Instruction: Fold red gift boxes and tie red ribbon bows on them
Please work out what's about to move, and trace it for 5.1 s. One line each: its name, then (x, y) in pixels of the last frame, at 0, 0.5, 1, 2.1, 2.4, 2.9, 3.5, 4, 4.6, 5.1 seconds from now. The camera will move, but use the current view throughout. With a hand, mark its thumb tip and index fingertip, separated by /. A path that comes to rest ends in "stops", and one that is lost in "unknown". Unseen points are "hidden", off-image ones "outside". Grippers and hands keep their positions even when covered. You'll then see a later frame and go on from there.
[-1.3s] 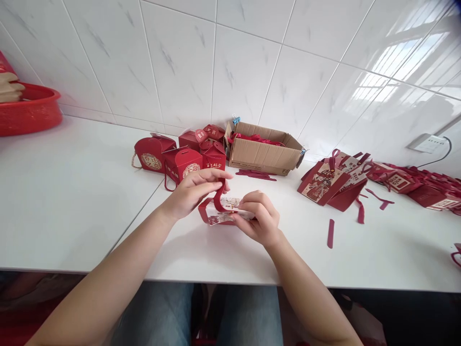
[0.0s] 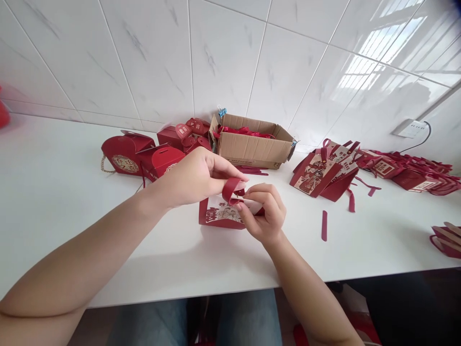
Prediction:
red gift box with cream illustrated flap: (223, 211) (224, 211) (235, 206) (238, 205) (238, 205) (239, 204) (238, 203) (238, 202) (235, 205) (233, 210)
short dark red handle strap: (230, 188) (231, 192) (227, 203) (223, 203) (223, 204) (223, 201) (223, 201) (223, 199) (222, 200) (232, 195)
left hand: (246, 189)/(250, 183) (239, 191)/(251, 188) (233, 205)/(244, 193) (225, 196)/(230, 194) (226, 196)/(230, 195) (225, 195)/(231, 192) (223, 195)/(231, 192) (225, 195)/(230, 191) (223, 196)/(231, 191) (232, 194)/(242, 196)
right hand: (240, 202)/(245, 204) (242, 201)/(247, 202) (242, 201)/(248, 204) (231, 205)/(233, 197) (230, 204)/(234, 197) (232, 201)/(236, 196) (231, 202)/(233, 194) (230, 201)/(232, 194) (234, 201)/(231, 197) (241, 198)/(241, 198)

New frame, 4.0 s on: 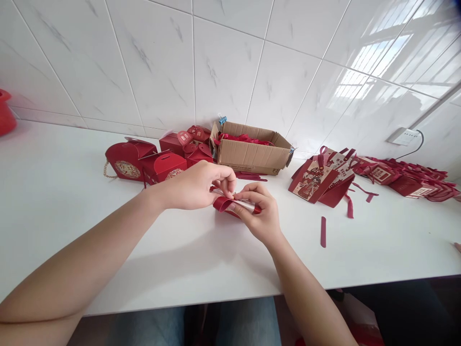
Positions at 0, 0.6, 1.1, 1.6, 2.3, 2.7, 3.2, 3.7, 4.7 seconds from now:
red gift box with cream illustrated flap: (237, 207) (234, 209) (232, 214) (233, 213) (260, 193) (299, 191) (305, 183) (312, 167) (315, 170)
short dark red handle strap: (223, 203) (223, 204) (232, 199) (235, 188) (267, 169) (317, 166) (322, 160) (325, 148) (325, 148)
left hand: (224, 199)/(230, 196) (222, 200)/(230, 196) (231, 199)/(241, 200) (235, 193)/(237, 195) (226, 204)/(223, 189) (227, 208)/(223, 192) (227, 210)/(225, 193) (227, 209)/(225, 195) (208, 193)/(210, 174)
right hand: (229, 205)/(231, 199) (233, 206)/(230, 201) (240, 203)/(239, 202) (239, 196)/(242, 193) (271, 177)/(273, 177) (308, 183)/(336, 175) (296, 205)/(306, 187) (363, 186)/(352, 181) (232, 186)/(230, 186)

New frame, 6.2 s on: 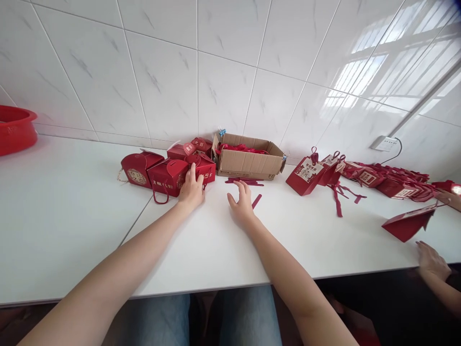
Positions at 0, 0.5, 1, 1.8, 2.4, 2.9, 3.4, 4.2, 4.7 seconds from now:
red gift box with gold emblem and cord handles: (203, 170) (209, 182) (219, 203) (215, 202) (215, 200) (216, 200) (216, 200) (217, 200) (220, 204)
long red satin ribbon: hidden hidden hidden hidden hidden (266, 137) (262, 216) (240, 216) (239, 222)
left hand: (201, 189)/(204, 182) (192, 187)/(183, 191) (199, 191)/(202, 193) (210, 208)/(207, 183) (210, 210)/(207, 182) (210, 209)/(207, 182) (212, 207)/(208, 180) (221, 211)/(204, 185) (223, 216)/(209, 185)
right hand: (229, 195)/(232, 183) (233, 190)/(237, 178) (228, 195)/(232, 177) (224, 195)/(223, 185) (247, 151)/(245, 150) (282, 128)/(277, 134) (282, 221)/(273, 214) (233, 185)/(239, 185) (233, 197)/(240, 194)

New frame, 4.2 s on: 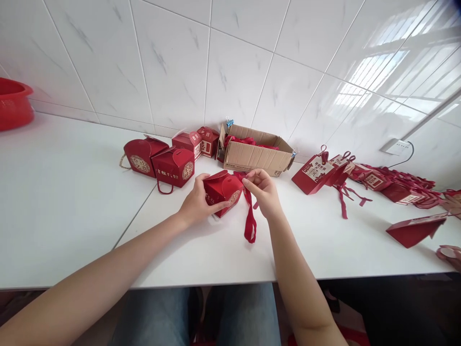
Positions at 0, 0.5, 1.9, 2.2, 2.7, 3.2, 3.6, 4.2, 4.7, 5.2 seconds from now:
red gift box with gold emblem and cord handles: (223, 193) (227, 197) (229, 199) (229, 200) (228, 205) (229, 205) (229, 205) (230, 207) (230, 208) (225, 212)
long red satin ribbon: (249, 211) (247, 218) (247, 219) (246, 218) (247, 219) (247, 219) (246, 217) (265, 175) (250, 186) (243, 202)
left hand: (227, 205)/(210, 176) (230, 210)/(215, 177) (231, 217)/(222, 181) (231, 218)/(223, 182) (225, 215)/(217, 177) (225, 217)/(219, 179) (225, 217)/(219, 179) (226, 226)/(226, 187) (226, 220)/(229, 190) (210, 185)/(208, 178)
right hand: (244, 179)/(250, 179) (243, 191)/(249, 189) (240, 193)/(239, 187) (243, 191)/(240, 192) (243, 190)/(241, 186) (243, 192)/(241, 189) (246, 191)/(246, 190) (306, 141)/(310, 140) (286, 145)/(293, 140) (222, 182)/(221, 172)

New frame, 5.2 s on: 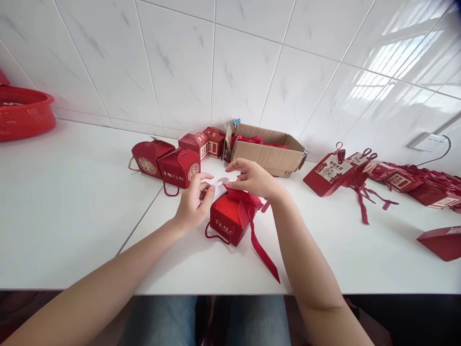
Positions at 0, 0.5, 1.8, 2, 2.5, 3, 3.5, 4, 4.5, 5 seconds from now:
long red satin ribbon: (251, 207) (253, 209) (232, 192) (230, 192) (234, 193) (238, 193) (240, 193) (240, 195) (240, 202) (241, 205)
left hand: (215, 188)/(214, 180) (214, 181)/(216, 181) (135, 46)/(152, 77) (153, 57)/(163, 85) (193, 77)/(196, 103) (195, 97)/(201, 96) (206, 111)/(213, 103) (222, 99)/(219, 92) (247, 76)/(241, 87) (257, 54)/(245, 67)
right hand: (227, 185)/(227, 174) (220, 184)/(222, 174) (257, 207)/(262, 206) (258, 195)/(258, 192) (265, 183)/(263, 175) (286, 165)/(284, 157) (307, 154)/(313, 145) (315, 118)/(305, 126) (300, 91)/(288, 111) (295, 97)/(280, 116)

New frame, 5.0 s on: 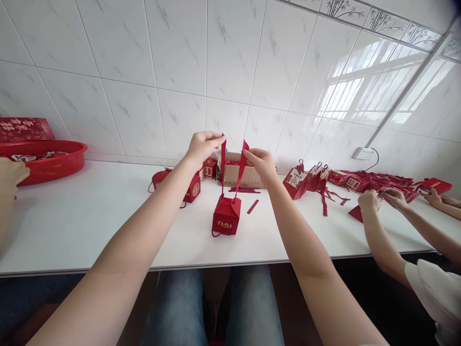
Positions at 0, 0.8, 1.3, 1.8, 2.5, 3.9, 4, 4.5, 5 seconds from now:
long red satin ribbon: (228, 197) (233, 179) (237, 177) (237, 175) (240, 175) (229, 194) stops
left hand: (228, 138)/(224, 141) (242, 147)/(239, 146) (239, 171)/(242, 158) (241, 149)/(241, 159) (247, 155)/(246, 158) (206, 185)/(203, 189) (213, 190)/(208, 194) (213, 197)/(205, 204) (214, 199)/(202, 205)
right hand: (244, 151)/(242, 156) (233, 150)/(239, 159) (235, 159)/(238, 160) (243, 159)/(239, 163) (247, 162)/(241, 164) (263, 187)/(266, 192) (262, 190)/(266, 194) (264, 193)/(267, 195) (265, 192)/(269, 195)

